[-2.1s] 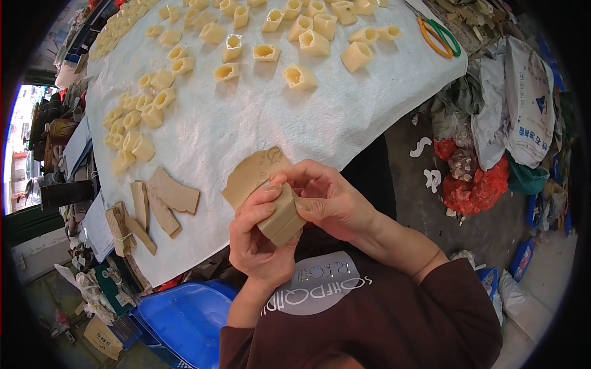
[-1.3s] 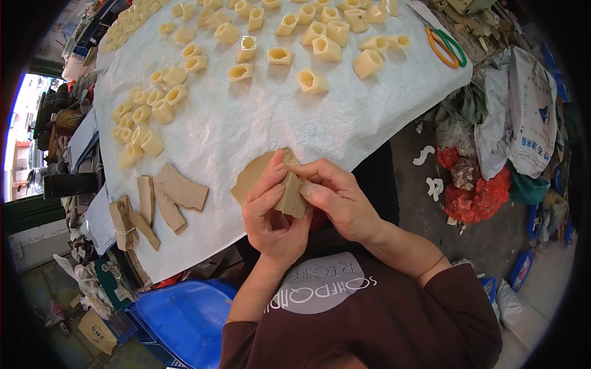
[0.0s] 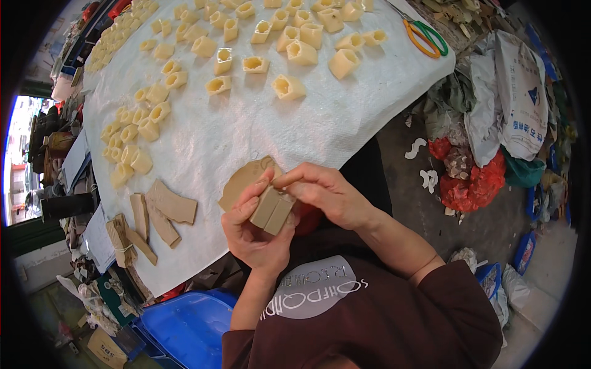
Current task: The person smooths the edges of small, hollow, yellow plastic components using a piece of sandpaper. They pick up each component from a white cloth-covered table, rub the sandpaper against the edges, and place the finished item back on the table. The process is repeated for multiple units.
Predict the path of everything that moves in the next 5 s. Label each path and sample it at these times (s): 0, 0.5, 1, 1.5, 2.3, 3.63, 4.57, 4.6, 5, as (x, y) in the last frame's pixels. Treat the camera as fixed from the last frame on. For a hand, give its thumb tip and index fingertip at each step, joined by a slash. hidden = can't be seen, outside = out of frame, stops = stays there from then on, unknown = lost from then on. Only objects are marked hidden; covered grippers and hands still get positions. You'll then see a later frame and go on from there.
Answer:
hollow yellow component wrapped in brown paper: (272, 208) (273, 209) (278, 213) (279, 210) (276, 215) (273, 219) (266, 206) (265, 205) (273, 184)
left hand: (296, 211)/(254, 202) (284, 229)/(258, 190) (279, 242)/(265, 169) (282, 239)/(278, 179) (277, 221)/(286, 197) (263, 214)/(274, 186) (225, 201)/(263, 170) (221, 201)/(261, 170) (258, 219)/(228, 179)
right hand: (296, 192)/(276, 186) (291, 210)/(273, 179) (289, 222)/(265, 184) (279, 219)/(263, 198) (283, 219)/(270, 206) (276, 222)/(266, 211) (276, 229)/(265, 201) (276, 230)/(263, 200) (282, 207)/(268, 170)

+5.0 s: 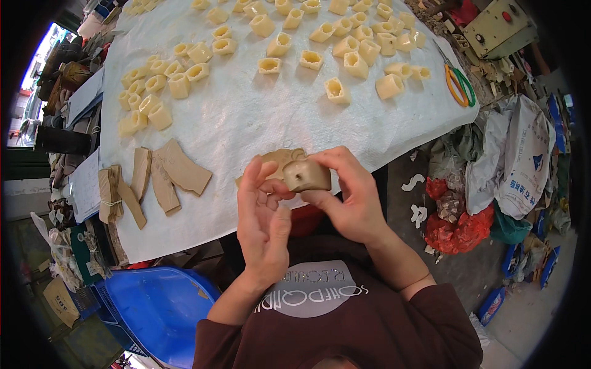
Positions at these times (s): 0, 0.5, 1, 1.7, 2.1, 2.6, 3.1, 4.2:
hollow yellow component wrapped in brown paper: (306, 176) (303, 191) (296, 201) (314, 215) (314, 221) (314, 211) (312, 207) (296, 189)
left hand: (288, 205)/(263, 158) (297, 202)/(300, 170) (280, 199)/(298, 180) (308, 218)/(318, 195) (301, 219)/(319, 196) (307, 207)/(319, 187) (299, 198)/(312, 184) (275, 183)/(297, 172)
right hand: (307, 201)/(305, 161) (313, 200)/(314, 178) (307, 203)/(306, 187) (311, 180)/(302, 193) (310, 199)/(310, 209) (315, 194)/(297, 196) (320, 193)/(294, 187) (307, 194)/(291, 171)

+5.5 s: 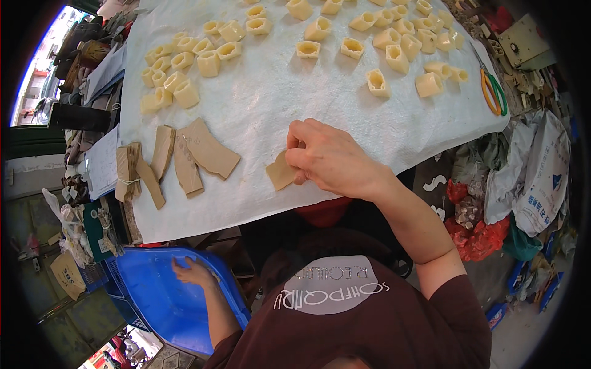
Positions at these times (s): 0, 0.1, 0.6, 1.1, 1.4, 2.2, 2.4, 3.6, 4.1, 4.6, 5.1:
hollow yellow plastic component: (377, 83) (377, 83) (377, 83) (377, 83) (383, 87) (303, 205) (303, 211) (317, 209) (318, 205) (295, 192) (316, 197)
curved brown paper strip: (283, 170) (282, 168) (299, 138) (442, 144) (434, 156) (339, 215) (337, 217) (346, 208) (346, 202) (328, 178) (365, 166)
left hand: (185, 258)/(175, 260) (171, 256)/(158, 257) (300, 189)/(307, 160) (338, 110)/(364, 91) (365, 97)/(388, 81) (291, 209)/(308, 184) (297, 217)/(311, 189) (322, 219)/(316, 173) (319, 210)/(321, 175) (313, 199)/(298, 167) (323, 213)/(301, 177)
right hand: (305, 169)/(301, 164) (307, 167)/(301, 163) (319, 144)/(321, 142) (449, 134)/(454, 126) (439, 148)/(445, 138) (331, 217)/(337, 206) (329, 218)/(338, 209) (338, 206)/(342, 197) (341, 221)/(337, 194) (329, 235)/(343, 204) (355, 221)/(339, 173)

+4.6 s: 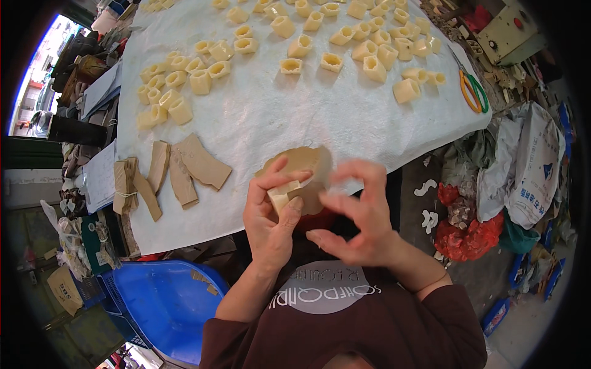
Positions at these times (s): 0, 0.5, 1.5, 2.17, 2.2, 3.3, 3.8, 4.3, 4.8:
hollow yellow plastic component: (284, 197) (302, 200) (313, 205) (315, 206) (316, 204) (312, 191) (317, 200) (311, 199) (311, 199)
curved brown paper strip: (312, 183) (345, 168) (355, 181) (344, 188) (346, 186) (331, 192) (323, 188) (317, 191) (313, 198)
left hand: (300, 202)/(285, 174) (309, 214)/(288, 183) (336, 229)/(306, 176) (333, 230)/(314, 184) (335, 227)/(313, 180) (330, 206)/(305, 170) (325, 210)/(313, 174) (321, 209)/(309, 176) (324, 215)/(305, 182)
right hand: (316, 235)/(327, 205) (338, 219)/(322, 177) (341, 207)/(326, 193) (334, 198)/(344, 192) (334, 195)/(346, 190) (333, 194)/(343, 189) (328, 209)/(342, 199) (322, 215)/(330, 201) (324, 213)/(331, 200)

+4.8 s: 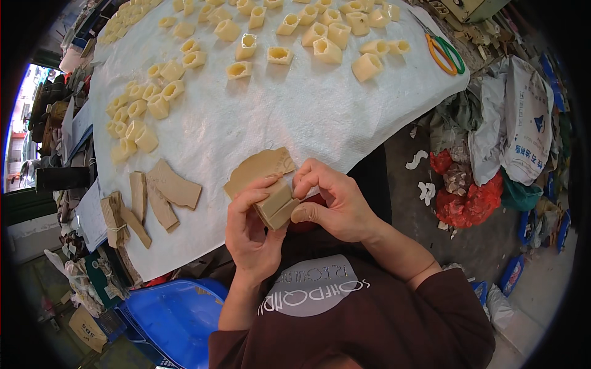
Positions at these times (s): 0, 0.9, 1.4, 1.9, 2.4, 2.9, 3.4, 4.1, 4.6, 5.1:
hollow yellow plastic component: (276, 206) (284, 207) (280, 206) (283, 210) (288, 209) (287, 208) (292, 215) (284, 205) (287, 202) (282, 199)
curved brown paper strip: (278, 204) (286, 205) (283, 202) (284, 205) (290, 206) (287, 208) (292, 215) (284, 205) (287, 202) (282, 199)
left hand: (293, 218)/(265, 190) (296, 215)/(279, 185) (302, 215)/(275, 182) (299, 216)/(280, 185) (303, 217)/(282, 195) (303, 217)/(278, 199) (314, 225)/(279, 209) (304, 202)/(271, 201) (303, 199)/(277, 202) (303, 199)/(271, 199)
right hand: (293, 216)/(297, 202) (294, 223)/(300, 210) (293, 220)/(297, 211) (288, 220)/(299, 214) (297, 222)/(310, 205) (299, 203)/(308, 204) (310, 202)/(287, 177) (301, 195)/(285, 180) (299, 194)/(285, 185) (287, 213)/(278, 178)

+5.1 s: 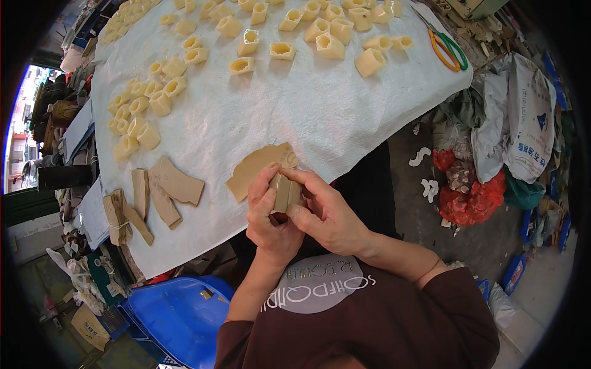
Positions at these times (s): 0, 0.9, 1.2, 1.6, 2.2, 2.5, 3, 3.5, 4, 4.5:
hollow yellow plastic component: (285, 195) (292, 196) (300, 201) (281, 192) (286, 192) (288, 193) (295, 200) (294, 197) (285, 203) (285, 212)
curved brown paper strip: (285, 195) (292, 196) (300, 201) (276, 195) (281, 194) (286, 193) (295, 200) (294, 197) (285, 203) (285, 212)
left hand: (307, 194)/(274, 194) (307, 197)/(279, 195) (314, 201)/(282, 196) (295, 206)/(261, 181) (299, 215)/(270, 177) (300, 218)/(278, 172) (291, 231)/(288, 167) (297, 214)/(299, 179) (282, 208)/(292, 192) (264, 196)/(285, 186)
right hand: (291, 209)/(282, 173) (303, 198)/(293, 185) (309, 175)/(296, 174) (305, 196)/(288, 162) (304, 189)/(292, 172) (308, 185)/(293, 168) (298, 217)/(278, 186) (299, 201)/(281, 183) (294, 208)/(280, 193) (294, 232)/(274, 191)

